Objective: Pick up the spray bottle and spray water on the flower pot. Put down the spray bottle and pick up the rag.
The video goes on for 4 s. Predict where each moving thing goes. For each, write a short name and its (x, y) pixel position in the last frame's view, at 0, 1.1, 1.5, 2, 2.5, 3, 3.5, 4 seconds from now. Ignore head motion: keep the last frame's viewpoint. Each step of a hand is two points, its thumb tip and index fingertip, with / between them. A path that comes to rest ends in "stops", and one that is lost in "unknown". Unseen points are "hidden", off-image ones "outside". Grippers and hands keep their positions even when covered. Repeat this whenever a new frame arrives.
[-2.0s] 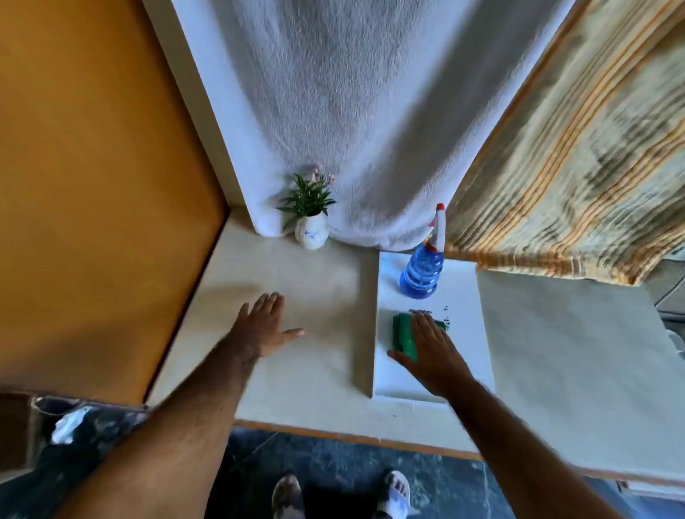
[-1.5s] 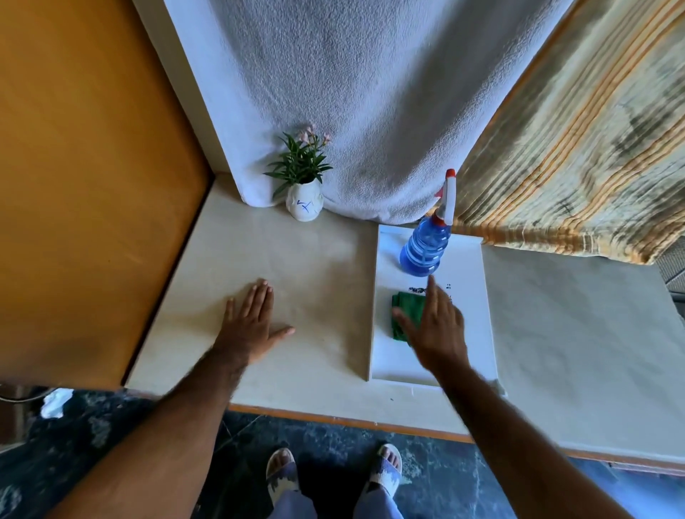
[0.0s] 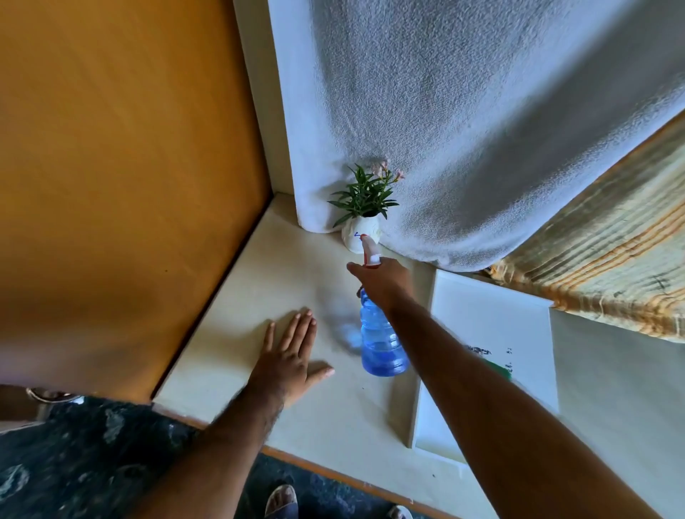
blue spray bottle: (380, 321) (415, 285) (509, 284) (495, 297) (501, 297) stops
green folded rag: (497, 370) (497, 370) (497, 370) (497, 370) (497, 370) (490, 390) (457, 359) (356, 246)
right hand: (351, 263)/(360, 277) (422, 231)/(420, 239) (527, 249)/(536, 223) (507, 262)/(522, 240) (452, 374)/(503, 342) (477, 412)/(469, 369) (463, 382)/(448, 340) (366, 258)/(350, 240)

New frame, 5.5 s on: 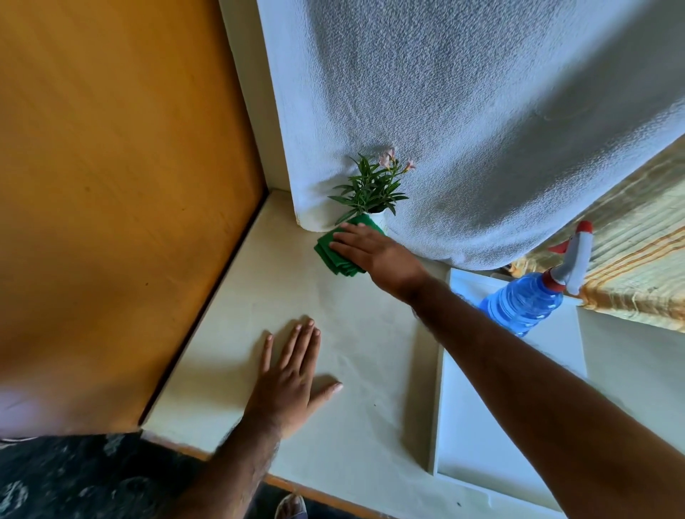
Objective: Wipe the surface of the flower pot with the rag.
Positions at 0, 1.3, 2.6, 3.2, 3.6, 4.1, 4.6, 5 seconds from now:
green folded rag: (347, 245) (359, 265) (375, 262) (380, 245) (380, 252) (370, 247) (363, 252) (360, 249)
right hand: (361, 253)/(337, 244) (379, 278)/(354, 255) (396, 279)/(375, 253) (401, 265)/(380, 237) (402, 271)/(380, 243) (391, 265)/(368, 240) (387, 268)/(362, 244) (385, 266)/(356, 246)

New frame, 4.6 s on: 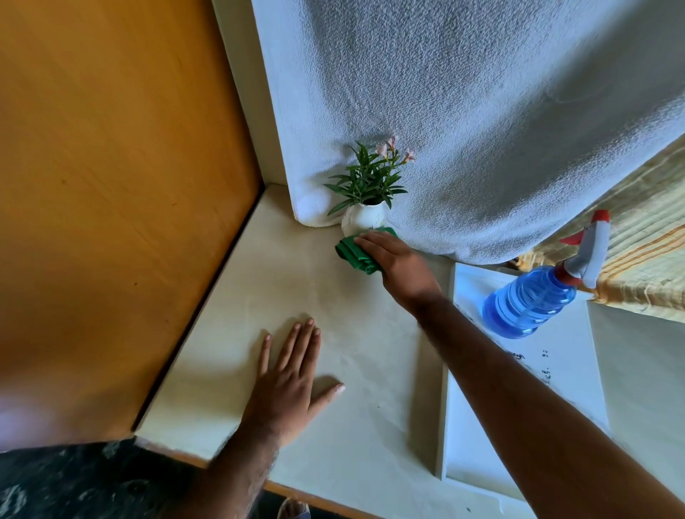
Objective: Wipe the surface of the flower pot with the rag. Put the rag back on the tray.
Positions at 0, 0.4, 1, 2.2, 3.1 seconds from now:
green folded rag: (364, 248) (361, 246) (357, 249) (354, 257) (467, 332)
right hand: (389, 264)/(362, 240) (387, 263)/(356, 242) (383, 264)/(352, 246) (383, 272)/(352, 252) (492, 363)/(467, 319)

